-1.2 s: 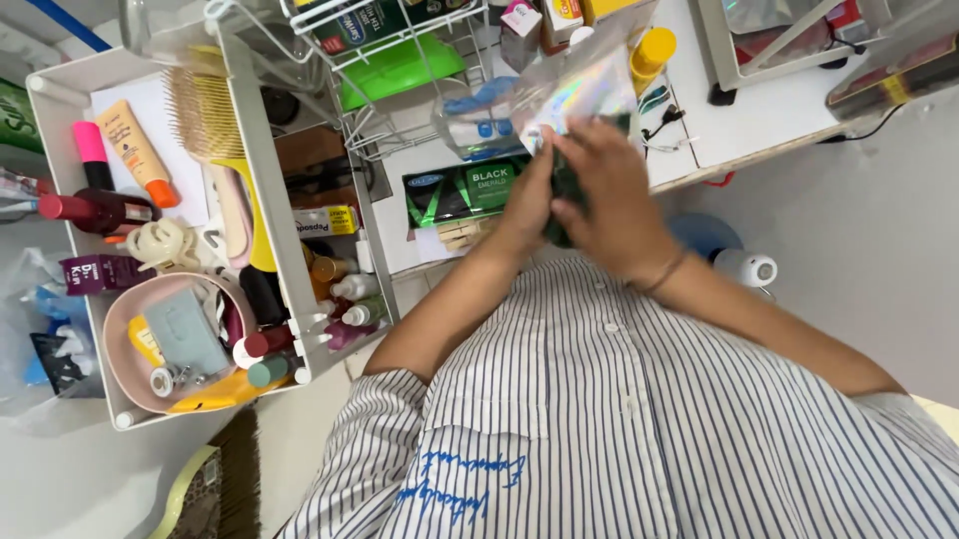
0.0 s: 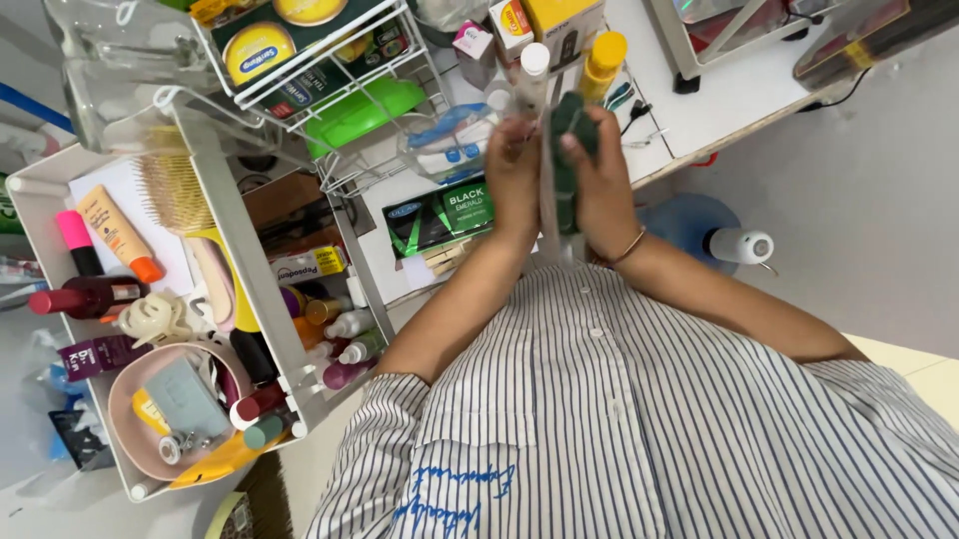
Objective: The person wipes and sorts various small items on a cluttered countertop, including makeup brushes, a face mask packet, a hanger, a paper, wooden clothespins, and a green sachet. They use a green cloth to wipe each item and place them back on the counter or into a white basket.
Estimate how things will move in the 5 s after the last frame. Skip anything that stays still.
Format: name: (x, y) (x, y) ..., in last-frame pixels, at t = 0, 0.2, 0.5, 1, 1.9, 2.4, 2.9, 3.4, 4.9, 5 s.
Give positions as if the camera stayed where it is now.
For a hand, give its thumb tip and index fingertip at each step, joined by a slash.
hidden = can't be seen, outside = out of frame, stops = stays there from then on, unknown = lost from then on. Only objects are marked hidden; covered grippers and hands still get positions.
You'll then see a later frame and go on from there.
green checked cloth: (571, 142) (564, 144) (547, 188) (568, 153) (529, 252) (539, 233) (622, 168) (830, 57) outside outside
clear holographic zip pouch with small toiletries: (547, 165) (531, 138) (522, 123) (572, 217) (424, 215) (441, 218) (451, 204) stops
left hand: (538, 136)/(531, 124) (527, 146)/(556, 128) (495, 132)/(566, 131) (586, 227)/(594, 195) (432, 237)/(438, 219) (447, 236)/(451, 224) (455, 223)/(379, 204) (582, 134)/(530, 88) (659, 147)/(654, 106) (646, 154)/(644, 119)
right hand: (566, 142)/(572, 114) (562, 134)/(578, 87) (537, 197)/(538, 151) (574, 121)/(567, 98) (495, 224)/(500, 229) (521, 199)/(507, 210) (618, 120)/(598, 133) (823, 9)/(795, 35) outside outside

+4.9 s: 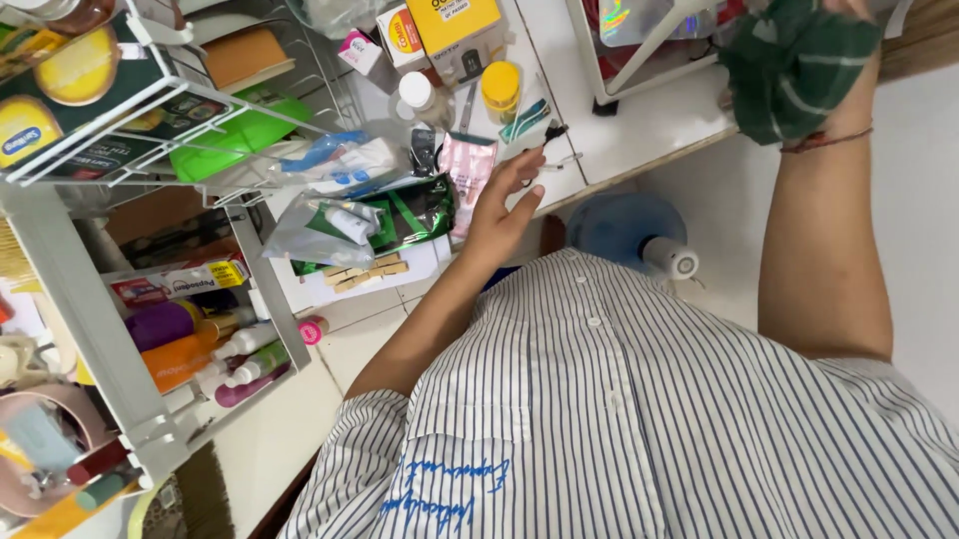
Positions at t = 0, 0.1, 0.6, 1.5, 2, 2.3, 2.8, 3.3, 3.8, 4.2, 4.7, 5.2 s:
green checked cloth: (794, 72) (781, 109) (635, 290) (548, 217) (530, 186) stops
pack of wooden clothespins: hidden (752, 23) (644, 155) (441, 169) (467, 178) (485, 194) (487, 187) (484, 184) (484, 184) (480, 182) stops
left hand: (541, 195)/(538, 153) (530, 200)/(531, 163) (502, 222)/(542, 222) (398, 181)/(437, 158) (431, 192)/(454, 173) (462, 198)/(471, 179) (469, 194)/(477, 175) (466, 189)/(470, 161) (464, 188)/(471, 164) (463, 190)/(474, 153) stops
right hand: outside (833, 29)/(794, 16) (682, 215)/(673, 172) (586, 148)/(562, 151) (550, 150)/(549, 114) (507, 114)/(501, 113) (505, 107)/(502, 122) (499, 116)/(493, 117) (510, 114)/(499, 104) (510, 107)/(495, 92) (493, 94)/(481, 117) (496, 99)/(485, 121)

